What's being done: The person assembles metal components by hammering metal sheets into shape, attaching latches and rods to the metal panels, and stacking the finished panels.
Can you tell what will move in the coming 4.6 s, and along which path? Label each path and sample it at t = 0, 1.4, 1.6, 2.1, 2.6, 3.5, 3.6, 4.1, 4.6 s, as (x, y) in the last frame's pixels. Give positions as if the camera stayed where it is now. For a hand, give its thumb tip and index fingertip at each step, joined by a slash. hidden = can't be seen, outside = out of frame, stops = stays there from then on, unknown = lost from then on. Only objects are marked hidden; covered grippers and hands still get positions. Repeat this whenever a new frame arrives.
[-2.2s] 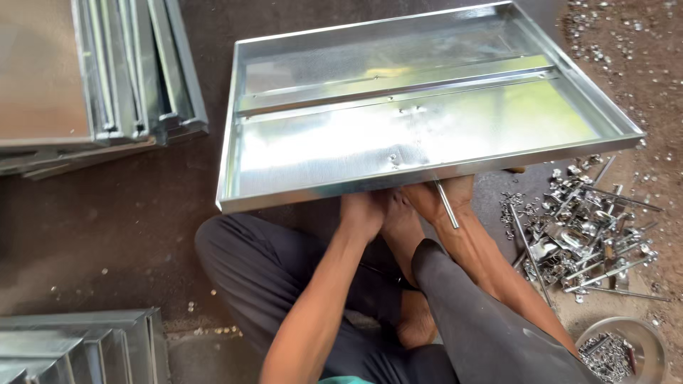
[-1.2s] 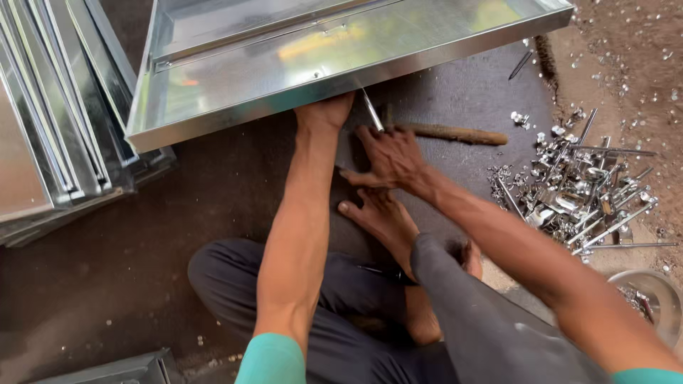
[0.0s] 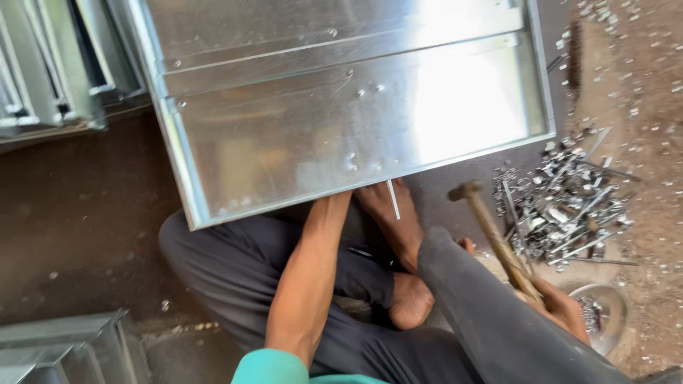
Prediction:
shiny metal tray panel with latch rod: (347, 75) (344, 77) (348, 74) (361, 83) (374, 72) (381, 70) (382, 68) (391, 54) (397, 69)
wooden-handled ball-peen hammer: (496, 240) (458, 192) (525, 199) (497, 90) (499, 86) (502, 96) (504, 96) (456, 113) (485, 107)
left hand: (325, 125)/(344, 115) (325, 122)/(341, 116) (330, 122)/(346, 116) (350, 127)/(362, 121) (401, 151)/(390, 138) (350, 134)/(375, 121) (356, 142)/(375, 130) (385, 152)/(426, 106) (376, 153)/(421, 113)
right hand: (510, 292)/(511, 275) (420, 179)/(423, 184) (367, 193)/(363, 176) (464, 172)/(490, 167) (472, 152)/(493, 150) (469, 160)/(489, 158) (468, 160)/(491, 158) (466, 165)/(473, 182) (482, 171)/(479, 189)

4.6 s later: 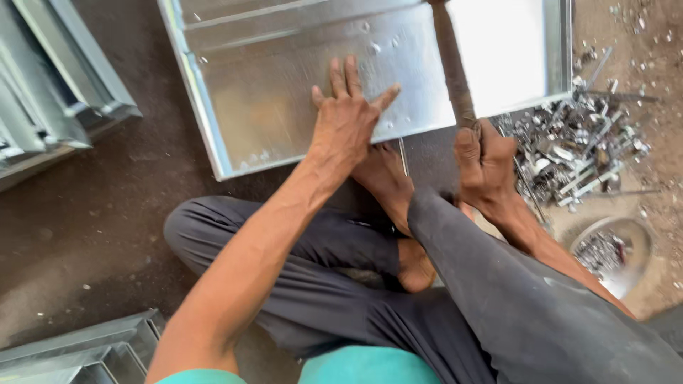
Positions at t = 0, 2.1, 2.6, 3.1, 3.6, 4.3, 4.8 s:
shiny metal tray panel with latch rod: (368, 43) (331, 18) (387, 28) (379, 29) (372, 41) (375, 47) (386, 53)
wooden-handled ball-peen hammer: (455, 69) (440, 165) (430, 136) (449, 156) (451, 167) (440, 93) (467, 80)
left hand: (360, 133)/(399, 85) (355, 19)/outside (344, 149)/(393, 72) (328, 148)/(382, 80) (337, 115)/(391, 71) (327, 110)/(390, 70) (329, 108)/(392, 70)
right hand: (463, 137)/(466, 156) (503, 16)/(427, 4) (459, 102)/(441, 94) (454, 125)/(441, 117) (457, 181)/(471, 170) (451, 142)/(448, 156) (451, 122)/(455, 141)

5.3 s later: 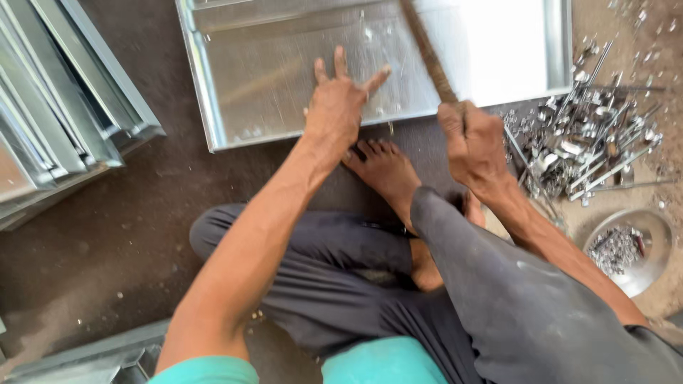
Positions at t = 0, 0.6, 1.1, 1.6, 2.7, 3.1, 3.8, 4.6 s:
shiny metal tray panel with latch rod: (379, 37) (390, 44) (354, 31) (317, 18) (357, 50) (355, 52) (362, 59) (362, 63)
wooden-handled ball-peen hammer: (429, 53) (478, 189) (468, 113) (468, 113) (468, 113) (468, 113) (451, 164) (351, 109)
left hand: (330, 103)/(386, 57) (354, 119)/(407, 77) (335, 63)/(360, 18) (379, 119)/(379, 95) (333, 111)/(358, 96) (393, 170)/(400, 123) (342, 128)/(390, 74) (343, 149)/(385, 84)
right hand: (442, 102)/(453, 127) (390, 171)/(379, 162) outside outside (427, 119)/(429, 116) (429, 124)/(443, 127) (477, 175)/(489, 173) (446, 138)/(451, 157)

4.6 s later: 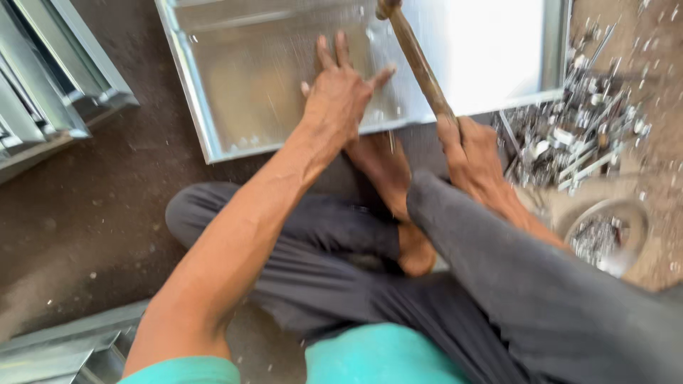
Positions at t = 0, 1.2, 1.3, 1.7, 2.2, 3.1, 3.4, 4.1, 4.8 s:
shiny metal tray panel with latch rod: (368, 37) (388, 23) (394, 17) (372, 11) (245, 243) outside outside outside outside
wooden-handled ball-peen hammer: (418, 64) (450, 112) (496, 167) (492, 190) hidden hidden hidden hidden (589, 95)
left hand: (341, 130)/(391, 62) (346, 118)/(401, 63) (348, 131)/(395, 72) (351, 117)/(368, 101) unknown
right hand: (454, 124)/(455, 145) (455, 159)/(458, 153) (466, 184)/(470, 174) (481, 164)/(508, 144) (421, 65)/(445, 25) outside outside outside (53, 111)/outside

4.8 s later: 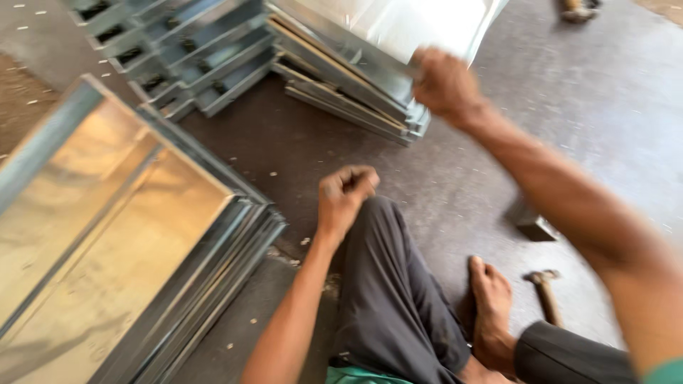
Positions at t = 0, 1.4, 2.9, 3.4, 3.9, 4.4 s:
shiny flat metal panel: (400, 27) (616, 155) (548, 193) stops
dark steel anvil block: (537, 222) (565, 205) hidden hidden hidden hidden
bunch of small metal latch brackets: hidden hidden hidden (581, 334) (579, 342) (566, 333)
left hand: (373, 180)/(370, 172) (583, 142)/(570, 142) (627, 355)/(612, 358) (582, 330)/(590, 334) (593, 338)/(591, 343) (587, 350)/(581, 344)
right hand: (423, 94)/(425, 67) (524, 216)/(556, 189) (650, 380)/(648, 367) (639, 375)/(643, 374) (584, 355)/(597, 347) (596, 379)/(594, 377)

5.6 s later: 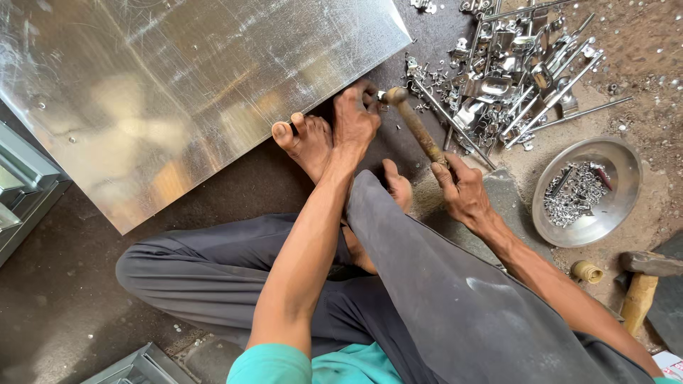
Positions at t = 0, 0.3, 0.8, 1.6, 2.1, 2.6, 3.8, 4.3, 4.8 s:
wooden-handled ball-peen hammer: (422, 133) (423, 138) (437, 158) (437, 158) (437, 158) (437, 158) (437, 158) (437, 158) hidden
bunch of small metal latch brackets: (379, 98) (383, 104) (399, 95) (306, 91) (256, 84) (212, 109) (227, 99) (227, 99) (228, 116)
steel latch rod with hasp plate: (528, 11) (528, 11) (528, 11) (538, 10) (566, 13) (430, 3) (296, 78) (258, 166) (246, 143)
left hand: (370, 103)/(377, 92) (377, 104)/(378, 92) (403, 96)/(402, 84) (326, 85)/(322, 82) (264, 98)/(250, 68) (230, 120)/(219, 103) (283, 107)/(278, 97) (218, 61)/(217, 57) (250, 120)/(241, 109)
right hand: (439, 167)/(439, 156) (441, 174)/(440, 164) (448, 142)/(451, 131) (539, 37)/(554, 38) (614, 33)/(611, 8) (458, 52)/(439, 34) (354, 105)/(351, 99) (321, 153)/(320, 155) (318, 139)/(313, 142)

